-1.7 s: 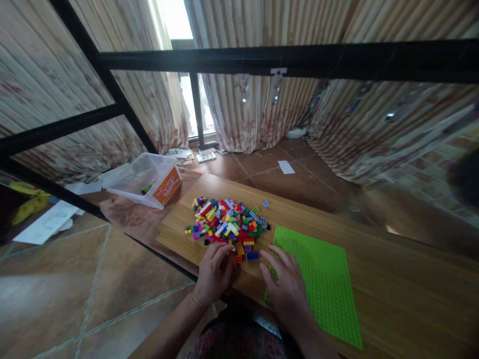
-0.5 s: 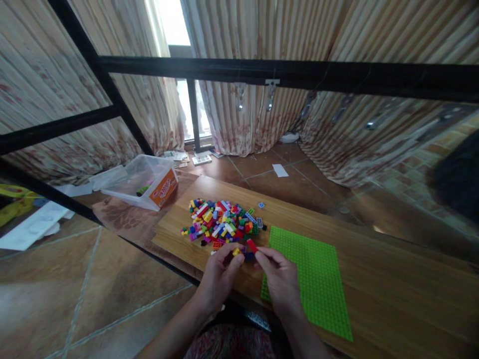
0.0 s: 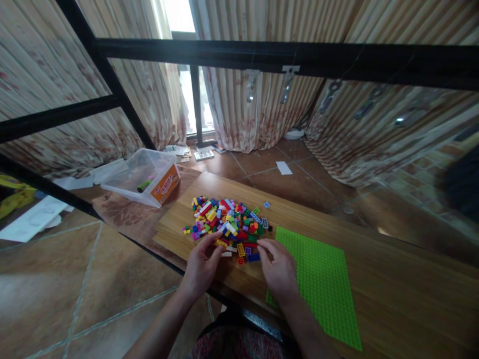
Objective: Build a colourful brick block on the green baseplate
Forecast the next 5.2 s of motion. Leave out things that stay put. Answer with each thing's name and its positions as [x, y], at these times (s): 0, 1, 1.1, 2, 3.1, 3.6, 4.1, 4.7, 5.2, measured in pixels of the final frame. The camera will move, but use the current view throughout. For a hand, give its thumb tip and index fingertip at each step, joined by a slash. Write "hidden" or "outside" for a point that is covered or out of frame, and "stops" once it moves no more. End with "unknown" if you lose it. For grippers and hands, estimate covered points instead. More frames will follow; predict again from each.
yellow rectangular brick: [222, 243] [236, 277] [228, 273] [246, 270] [293, 250] [295, 253] [299, 249] [300, 251] hidden
small orange square brick: hidden hidden hidden [298, 259] [308, 256] [323, 252] stops
blue rectangular brick: [254, 257] [256, 270] [249, 273] [256, 262] stops
left hand: [224, 245]/[223, 233] [239, 282]/[243, 272] [230, 277]/[234, 267] [251, 275]/[246, 268] [291, 254]/[296, 249] [294, 257]/[300, 254] [296, 251]/[304, 250] [297, 251]/[304, 253] [286, 258]/[301, 251]
right hand: [260, 247]/[255, 244] [261, 271]/[254, 274] [254, 266]/[250, 275] [296, 261]/[296, 258] [308, 259]/[305, 254] [325, 259]/[319, 250] [324, 258]/[319, 251] [329, 259]/[322, 252] [328, 259]/[321, 251]

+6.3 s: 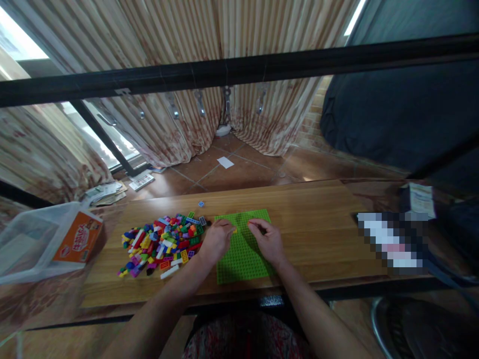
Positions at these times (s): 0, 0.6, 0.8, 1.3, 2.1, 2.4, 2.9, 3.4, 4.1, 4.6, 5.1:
blue rectangular brick: [195, 264] [195, 264] [195, 264] [195, 264] [195, 264] [195, 264] [195, 264] [195, 264] [195, 264] [210, 249] [224, 236]
left hand: [232, 231]/[237, 235] [232, 230]/[236, 237] [233, 229]/[237, 236] [231, 230]/[235, 238] [223, 245]/[234, 224] [225, 244]/[225, 224] [227, 245]/[227, 225] [233, 251]/[239, 231] [233, 250]/[238, 231] unknown
right hand: [250, 226]/[248, 224] [250, 226]/[247, 225] [250, 226]/[247, 225] [249, 226]/[246, 225] [243, 226]/[243, 230] [246, 230]/[244, 225] [239, 231]/[240, 230] stops

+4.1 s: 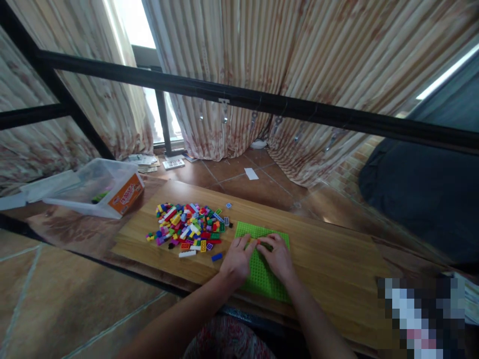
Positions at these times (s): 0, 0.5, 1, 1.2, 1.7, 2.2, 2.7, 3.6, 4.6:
blue rectangular brick: [217, 257] [233, 249] [249, 242] [268, 244] stops

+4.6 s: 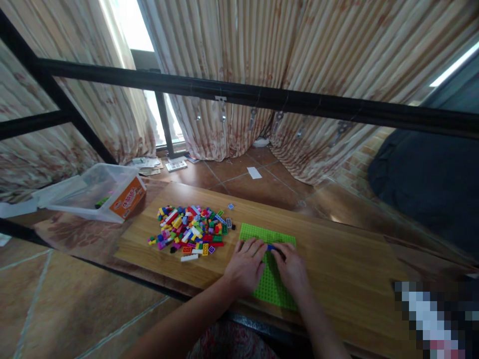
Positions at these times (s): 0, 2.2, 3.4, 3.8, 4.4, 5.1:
narrow yellow brick: hidden hidden hidden hidden [225, 221] [217, 238]
red brick: hidden hidden hidden hidden [234, 219] [220, 242]
right hand: [274, 251]/[271, 245] [237, 240]/[249, 225] [227, 240]/[224, 232] [221, 231]/[218, 227] [238, 223]/[235, 220] [218, 266]/[213, 254]

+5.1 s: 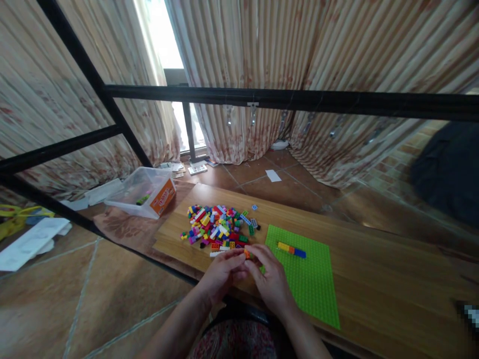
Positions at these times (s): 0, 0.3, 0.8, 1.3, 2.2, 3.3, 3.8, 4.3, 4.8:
dark green brick: [244, 238] [244, 238] [244, 238] [244, 238] [244, 238] [244, 238] [251, 232] [276, 255] [286, 272]
small orange brick: [247, 253] [248, 260] [251, 249] hidden hidden hidden hidden [253, 241] [253, 241]
small lime green brick: [263, 269] [264, 272] [240, 255] [243, 258] [247, 255] [243, 250] stops
narrow yellow brick: [246, 235] [242, 241] [236, 252] [235, 253] [235, 253] [239, 240] stops
red brick: [249, 239] [243, 249] [234, 264] [235, 263] [238, 261] [229, 253] [233, 248] hidden hidden
left hand: [248, 257]/[248, 253] [249, 261]/[250, 263] [238, 252]/[241, 252] [242, 253]/[246, 253] [238, 248]/[236, 250] [238, 256]/[237, 240] [237, 255]/[237, 242] [254, 261]/[254, 245] [279, 284]/[287, 271]
right hand: [248, 261]/[243, 250] [251, 264]/[245, 259] [250, 251]/[247, 246] [242, 263]/[237, 254] [246, 258]/[244, 252] [251, 241]/[244, 238] [250, 231]/[249, 230] [279, 260]/[276, 253] [288, 274]/[283, 270]

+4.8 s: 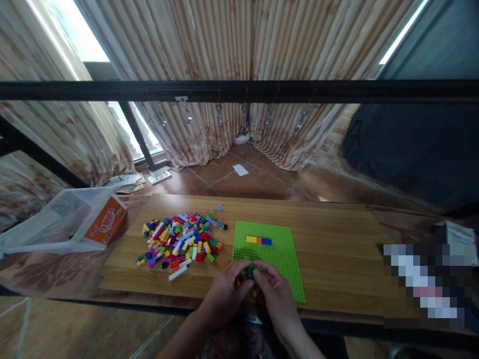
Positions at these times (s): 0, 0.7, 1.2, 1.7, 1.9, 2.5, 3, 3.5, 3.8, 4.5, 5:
dark green brick: [251, 270] [277, 242] [276, 242] [275, 244] stops
left hand: [249, 282]/[255, 266] [249, 256]/[248, 237] [247, 256]/[249, 237] [247, 256]/[248, 237] [246, 257]/[247, 236] [246, 258]/[243, 233] [246, 256]/[243, 233] [258, 261]/[264, 242] [266, 264]/[276, 246] [267, 256]/[277, 247] [249, 254]/[253, 234]
right hand: [254, 271]/[251, 266] [283, 245]/[279, 239] [277, 248]/[275, 237] [275, 251]/[270, 241] [274, 251]/[270, 241] [274, 251]/[270, 241] [274, 251]/[269, 241] [274, 252]/[269, 241] [279, 250]/[269, 241] [276, 249]/[269, 240] [283, 238]/[282, 237]

